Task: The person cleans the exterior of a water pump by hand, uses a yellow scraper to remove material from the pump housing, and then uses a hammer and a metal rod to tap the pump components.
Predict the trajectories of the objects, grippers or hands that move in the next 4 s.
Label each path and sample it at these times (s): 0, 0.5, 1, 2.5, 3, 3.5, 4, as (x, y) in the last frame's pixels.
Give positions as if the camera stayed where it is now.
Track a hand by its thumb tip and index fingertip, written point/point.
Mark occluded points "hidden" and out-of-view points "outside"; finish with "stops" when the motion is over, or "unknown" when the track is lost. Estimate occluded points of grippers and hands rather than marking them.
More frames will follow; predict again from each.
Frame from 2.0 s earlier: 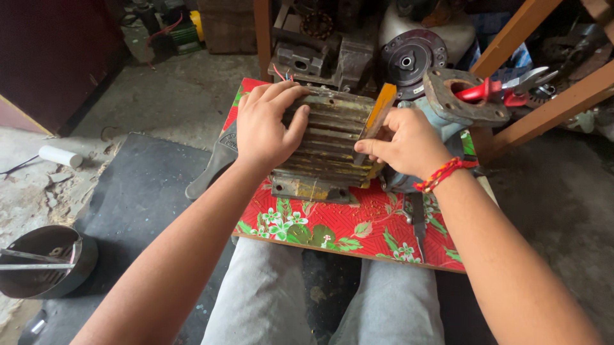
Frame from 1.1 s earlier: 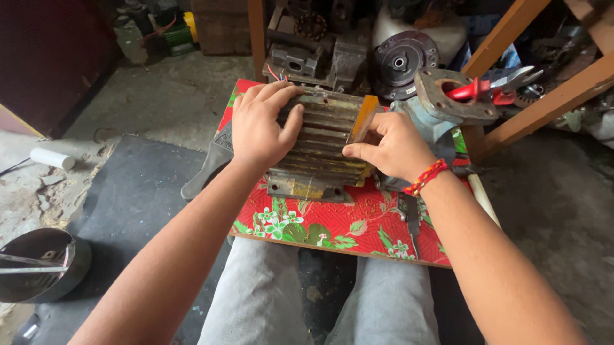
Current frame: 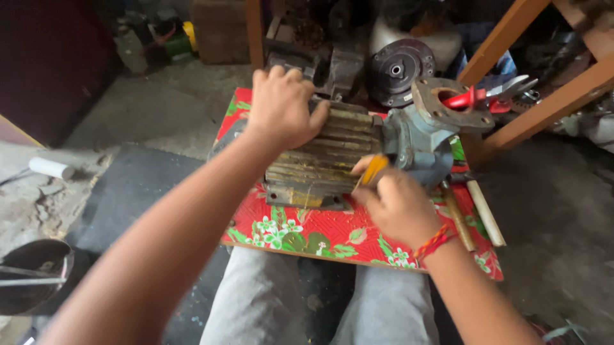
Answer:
yellow scraper blade: (371, 172) (343, 180) (310, 175) (386, 203) (412, 185) (381, 198) (378, 193)
right hand: (357, 191)/(360, 175) (362, 189)/(365, 187) (331, 186)/(333, 182) (408, 216)/(413, 215) (380, 190)/(381, 182) (366, 195)/(364, 188) (368, 194)/(365, 190)

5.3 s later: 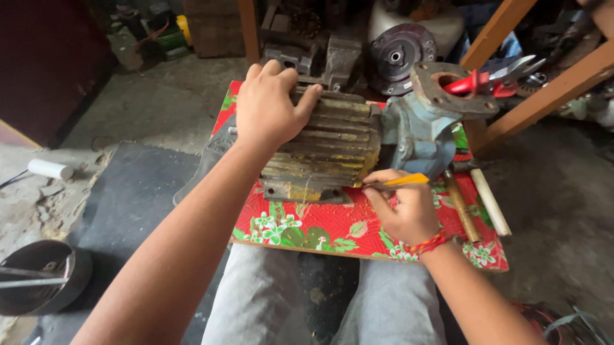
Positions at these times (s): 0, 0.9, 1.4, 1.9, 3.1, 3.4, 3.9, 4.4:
yellow scraper blade: (398, 181) (403, 181) (427, 182) (421, 183) (411, 183) (407, 179) stops
right hand: (368, 189)/(368, 182) (375, 173)/(376, 172) (392, 175)/(400, 170) (387, 177)/(395, 173) (379, 173)/(382, 171) (376, 172)/(380, 170) stops

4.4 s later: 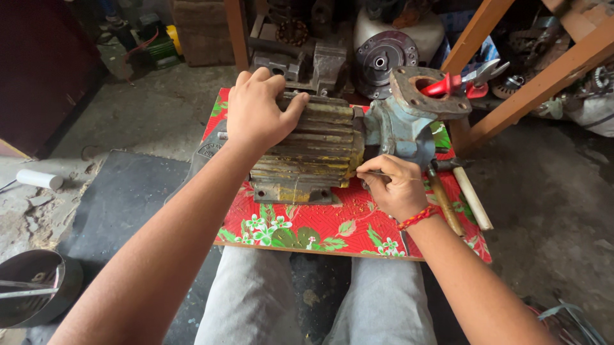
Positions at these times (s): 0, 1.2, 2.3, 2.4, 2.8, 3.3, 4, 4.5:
water pump with finned motor: (327, 147) (328, 142) (327, 144) (326, 143) (326, 143) (322, 139) (328, 137) (333, 129)
yellow scraper blade: (390, 175) (357, 76) (319, 78) (320, 77) (323, 86) (325, 87) (354, 115) (382, 115)
red-handled pliers: (461, 82) (461, 82) (461, 82) (461, 82) (461, 82) (461, 82) (432, 35) (390, 11)
left hand: (305, 97)/(280, 101) (287, 91)/(278, 93) (290, 100)/(276, 91) (291, 101)/(277, 91) (292, 107)/(276, 90) (271, 109)/(272, 91) (250, 116)/(260, 110) (302, 104)/(295, 105)
right hand: (361, 171)/(361, 169) (352, 69)/(341, 61) (318, 86)/(314, 87) (320, 87)/(314, 88) (324, 93)/(314, 91) (327, 93)/(316, 91) (342, 103)/(335, 93) (361, 99)/(354, 86)

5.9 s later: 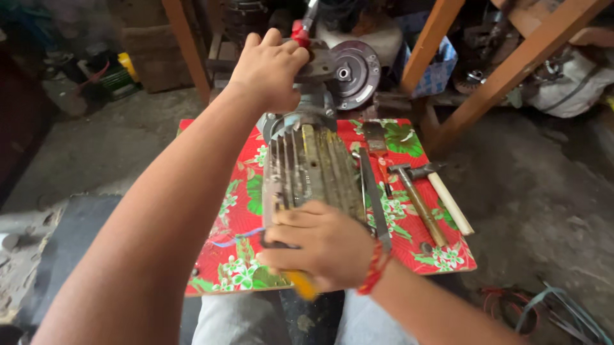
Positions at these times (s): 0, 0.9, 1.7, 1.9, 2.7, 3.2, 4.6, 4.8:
water pump with finned motor: (307, 158) (292, 175) (299, 164) (299, 164) (291, 169) stops
yellow scraper blade: (297, 280) (375, 164) (394, 100) (367, 92) (364, 101) (365, 114) (352, 133) (343, 131)
red-handled pliers: (304, 27) (195, 53) (167, 91) (167, 89) (159, 102) (154, 111) stops
left hand: (293, 94)/(302, 61) (249, 118)/(228, 91) (255, 134)/(232, 121) (254, 133)/(230, 121) (196, 51)/(131, 9) (207, 85)/(167, 67) stops
right hand: (286, 264)/(269, 257) (362, 153)/(352, 151) (389, 90)/(376, 97) (353, 86)/(350, 83) (341, 110)/(349, 99) (324, 127)/(330, 123) (317, 136)/(322, 133) (312, 137)/(312, 134)

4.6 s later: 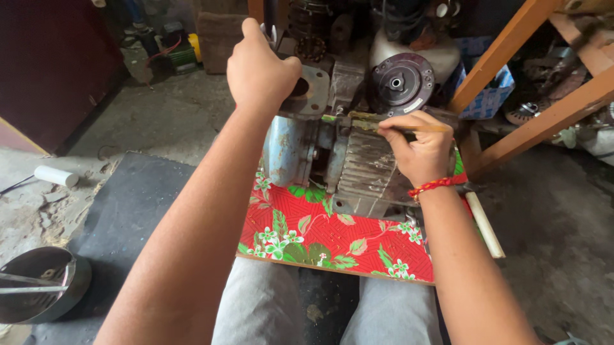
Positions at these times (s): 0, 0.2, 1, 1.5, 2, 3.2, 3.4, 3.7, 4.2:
yellow scraper blade: (417, 128) (409, 125) (396, 85) (419, 92) (427, 95) (432, 103) (435, 110) (447, 121) (455, 120)
left hand: (288, 62)/(258, 38) (286, 62)/(258, 40) (287, 63)/(258, 41) (334, 75)/(332, 28) (343, 139)/(348, 122) (361, 128)/(369, 119) (363, 131)/(370, 120) (357, 135)/(370, 123) (374, 130)/(374, 120)
right hand: (382, 126)/(388, 123) (377, 126)/(378, 123) (375, 120)/(376, 111) (385, 122)/(387, 113) (387, 117)/(391, 109) (389, 118)/(398, 111) (390, 127)/(398, 121) (400, 126)/(408, 114) (406, 122)/(413, 112)

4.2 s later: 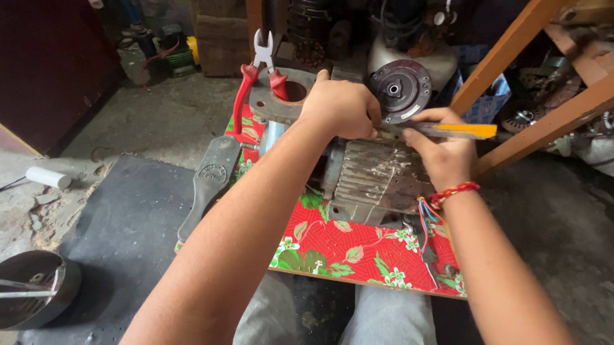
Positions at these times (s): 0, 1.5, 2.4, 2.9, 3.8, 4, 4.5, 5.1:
yellow scraper blade: (451, 130) (390, 128) (390, 127) (384, 127) (387, 128) (385, 126) (379, 124) (387, 127)
left hand: (371, 138)/(371, 128) (353, 125)/(366, 130) (354, 126)/(365, 130) (354, 125)/(367, 130) (352, 134)/(361, 129) (352, 129)/(363, 130) (355, 129)/(363, 126) (353, 136)/(356, 127)
right hand: (402, 131)/(410, 122) (380, 139)/(397, 136) (384, 141)/(402, 139) (385, 141)/(402, 141) (387, 143)/(401, 142) (388, 141)/(403, 142) (380, 137)/(394, 134) (390, 142)/(405, 142)

